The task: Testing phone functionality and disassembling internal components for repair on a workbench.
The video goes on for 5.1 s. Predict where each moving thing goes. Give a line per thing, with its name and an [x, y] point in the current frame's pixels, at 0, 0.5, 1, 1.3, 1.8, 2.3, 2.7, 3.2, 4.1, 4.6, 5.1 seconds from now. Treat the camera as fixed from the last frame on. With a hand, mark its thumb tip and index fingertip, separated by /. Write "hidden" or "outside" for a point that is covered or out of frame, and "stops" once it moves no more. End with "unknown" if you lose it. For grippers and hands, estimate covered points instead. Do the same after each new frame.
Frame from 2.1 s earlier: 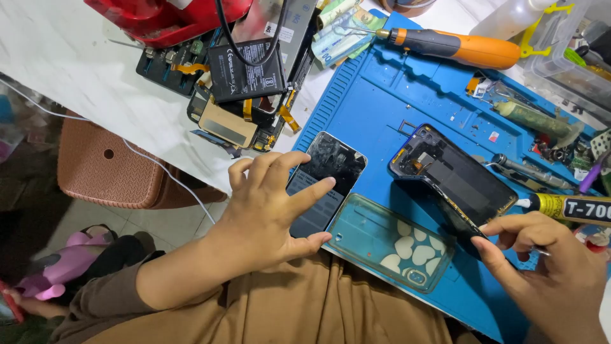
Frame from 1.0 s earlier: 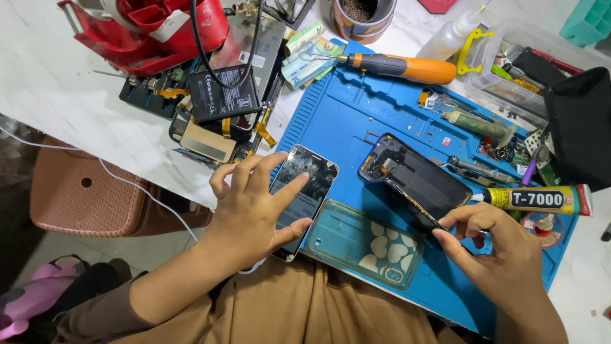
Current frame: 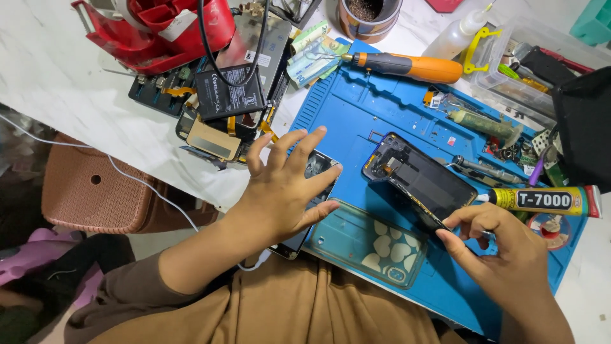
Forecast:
smartphone with cracked screen: [309, 201] [309, 201] [309, 201] [309, 201] [309, 201] [309, 201] [309, 201] [300, 196] [105, 122] [45, 20] hidden
opened phone body with display: [412, 204] [410, 204] [410, 203] [410, 202] [409, 204] [409, 207] [411, 206] [408, 205] [414, 206] [417, 212] [425, 213]
left hand: [341, 201]/[336, 174] [289, 180]/[293, 170] [304, 194]/[308, 174] [308, 201]/[310, 174] [260, 246]/[274, 228] [242, 279]/[260, 250] [255, 267]/[264, 245] [301, 257]/[286, 205] [80, 186]/[17, 123] [64, 54]/outside [264, 124]/[272, 107]
right hand: [442, 232]/[477, 241] [443, 233]/[476, 239] [443, 232]/[478, 241] [442, 233]/[477, 241] [442, 232]/[476, 242] [440, 232]/[475, 240] [440, 233]/[475, 240] [439, 231]/[472, 241] [443, 230]/[473, 237] [446, 231]/[478, 238] [443, 232]/[461, 230]

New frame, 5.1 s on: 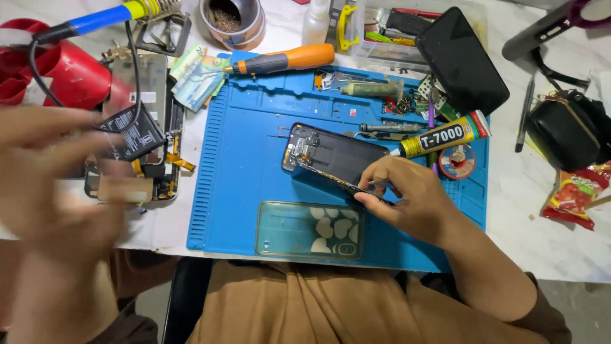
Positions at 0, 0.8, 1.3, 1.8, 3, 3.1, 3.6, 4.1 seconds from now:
opened phone body with display: [336, 184] [350, 186] [356, 189] [358, 193] [340, 194] [341, 191] [351, 190] [347, 186]
curved metal tweezers: [382, 186] [371, 159] [369, 157] [379, 148] [403, 159] [402, 156] [443, 213] [427, 214]
left hand: [108, 157]/[115, 138] [336, 193]/[351, 178] [327, 200]/[346, 188] [328, 208]/[350, 191] [318, 191]/[335, 186] [321, 190]/[336, 182] [324, 189]/[341, 177] [335, 190]/[335, 176]
right hand: [358, 196]/[369, 188] [373, 172]/[383, 171] [372, 171]/[385, 167] [381, 165]/[397, 166] [384, 175]/[389, 160] [385, 173]/[393, 165] [391, 203]/[398, 187] [378, 206]/[389, 198]

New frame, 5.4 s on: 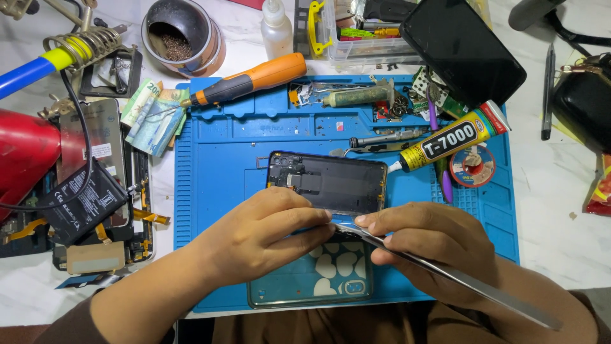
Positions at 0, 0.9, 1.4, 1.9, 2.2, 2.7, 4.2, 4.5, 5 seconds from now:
opened phone body with display: [339, 230] [337, 227] [338, 229] [337, 230] [338, 230] [350, 239] [353, 249] [351, 241] [338, 233]
curved metal tweezers: [444, 271] [442, 273] [442, 273] [441, 274] [440, 270] [402, 184] [343, 177] stops
left hand: [327, 231]/[323, 219] [323, 236]/[332, 226] [324, 236]/[333, 227] [329, 239]/[324, 220] [329, 239]/[330, 233] [325, 237]/[331, 233] [322, 259]/[341, 248] [317, 249]/[334, 239] [306, 243]/[319, 232]
right hand: [379, 260]/[390, 244] [375, 260]/[385, 245] [376, 259]/[384, 245] [373, 260]/[385, 246] [374, 259]/[385, 244] [393, 198]/[398, 198] outside outside outside

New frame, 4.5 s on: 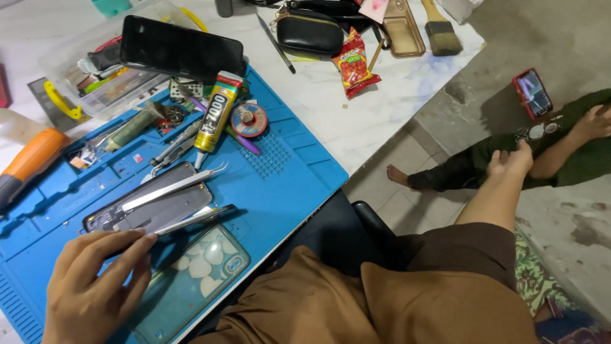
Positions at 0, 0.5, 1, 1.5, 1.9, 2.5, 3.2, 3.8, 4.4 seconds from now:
opened phone body with display: [172, 230] [168, 233] [167, 236] [164, 237] [157, 238] [156, 237] [155, 233] [152, 232] [150, 236]
smartphone in red case: [533, 94] [496, 113] [509, 111] [367, 110] [287, 152] [287, 166] [289, 164] stops
left hand: [148, 257]/[149, 239] [141, 260]/[144, 244] [142, 264]/[145, 244] [141, 268]/[143, 244] [135, 271]/[137, 246] [130, 269]/[136, 246] [126, 272]/[134, 242] stops
right hand: [524, 144]/[520, 154] [514, 122]/[493, 121] [516, 129]/[511, 125] [388, 134]/[418, 87] [324, 166]/[339, 142] [328, 201]/[328, 174] [291, 135]/[282, 120] [304, 157]/[278, 143] [294, 163]/[272, 154]

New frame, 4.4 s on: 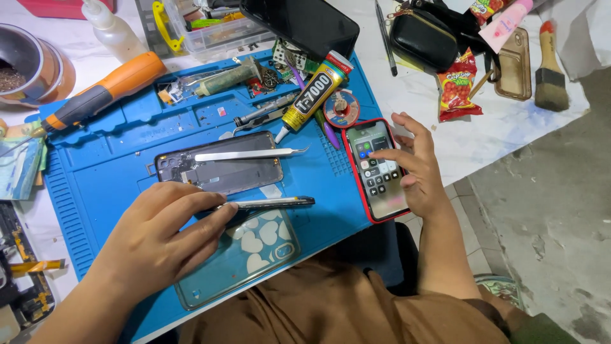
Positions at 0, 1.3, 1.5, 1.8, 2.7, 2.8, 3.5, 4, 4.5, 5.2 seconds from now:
left hand: [220, 236]/[234, 206] [220, 230]/[230, 205] [214, 231]/[223, 214] [217, 217]/[221, 213] [217, 206]/[229, 200] [217, 207]/[230, 199] [219, 210]/[232, 197] [220, 211]/[232, 194] [223, 211]/[230, 197] [216, 213]/[228, 202]
right hand: [412, 179]/[372, 157] [424, 174]/[386, 163] [421, 176]/[386, 164] [436, 167]/[393, 159] [410, 159]/[383, 160] [405, 168]/[378, 168] [416, 158]/[380, 161] [413, 169]/[380, 170] [445, 163]/[396, 160] [423, 161]/[395, 150]

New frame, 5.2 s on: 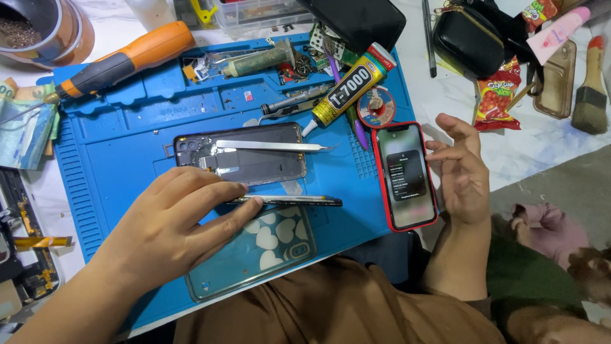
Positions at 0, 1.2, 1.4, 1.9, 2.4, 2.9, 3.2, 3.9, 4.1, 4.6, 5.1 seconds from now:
right hand: [465, 177]/[430, 159] [415, 204]/[430, 145] [422, 182]/[437, 134] [410, 176]/[439, 122] [421, 172]/[446, 122] [438, 167]/[457, 122] [444, 168]/[458, 123] [431, 173]/[451, 125] [418, 175]/[440, 126] [423, 171]/[444, 124] [420, 164]/[442, 124]

